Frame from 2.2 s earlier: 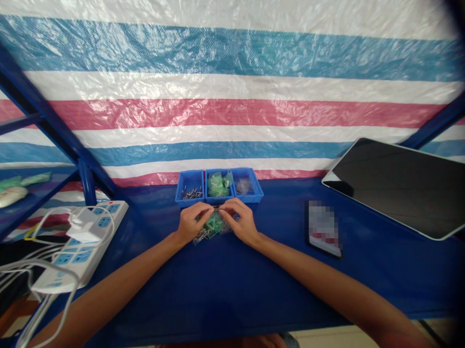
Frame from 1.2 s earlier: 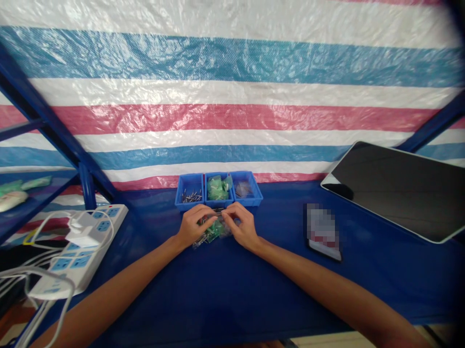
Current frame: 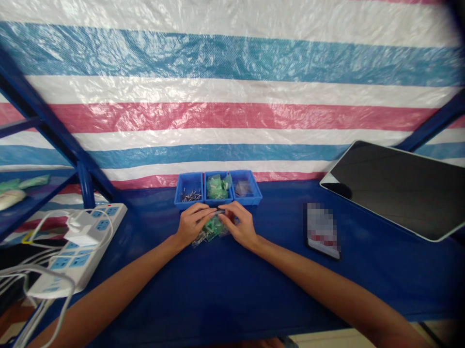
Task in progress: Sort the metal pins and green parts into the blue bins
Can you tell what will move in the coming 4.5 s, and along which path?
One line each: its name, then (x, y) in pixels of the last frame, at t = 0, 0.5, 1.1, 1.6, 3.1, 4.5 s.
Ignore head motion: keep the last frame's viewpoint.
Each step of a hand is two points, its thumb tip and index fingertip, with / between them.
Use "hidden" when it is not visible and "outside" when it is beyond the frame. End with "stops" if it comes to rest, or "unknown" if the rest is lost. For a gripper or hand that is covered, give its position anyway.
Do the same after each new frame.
small bag of green parts: (213, 227) (213, 227) (213, 227) (213, 227) (212, 221) (214, 209)
left hand: (212, 216)/(217, 212) (213, 217)/(214, 215) (215, 219)/(217, 215) (211, 214)/(213, 211) (204, 211)/(210, 206) (210, 214)/(207, 205)

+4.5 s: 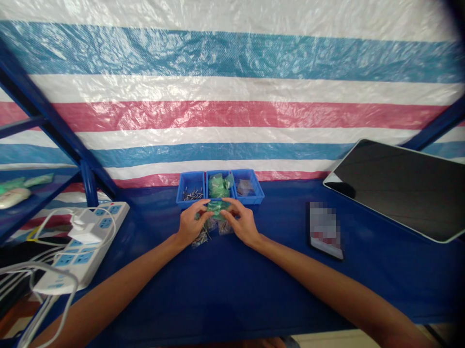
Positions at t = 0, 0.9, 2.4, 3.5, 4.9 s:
left hand: (212, 213)/(209, 204) (212, 215)/(214, 212) (206, 211)/(203, 200) (208, 212)/(210, 208) (208, 209)/(209, 203)
right hand: (223, 212)/(222, 201) (222, 213)/(226, 218) (226, 212)/(222, 202) (230, 213)/(219, 206) (228, 205)/(226, 204)

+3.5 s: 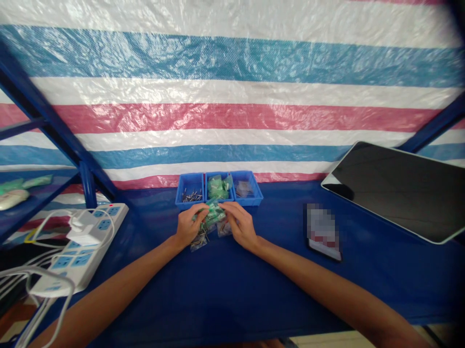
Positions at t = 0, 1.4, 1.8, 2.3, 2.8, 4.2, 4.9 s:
small bag of green parts: (213, 213) (216, 204) (215, 193) stops
small clear plastic bag: hidden (211, 223) (211, 223) (211, 223) (211, 223) (214, 214) (215, 214)
right hand: (229, 214)/(218, 207) (227, 207)/(225, 206) (222, 194)/(222, 199) (223, 196)/(221, 198) (219, 222)/(220, 219) (223, 214)/(219, 206) (222, 215)/(219, 218)

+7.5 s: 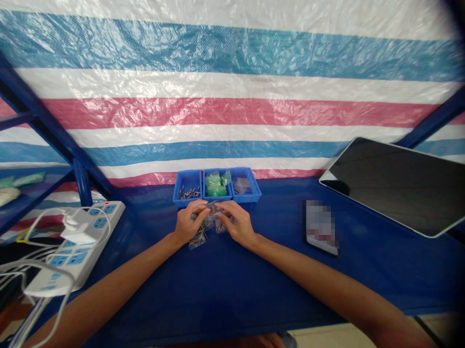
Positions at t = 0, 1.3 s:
right hand: (222, 216)/(215, 207) (222, 209)/(228, 209)

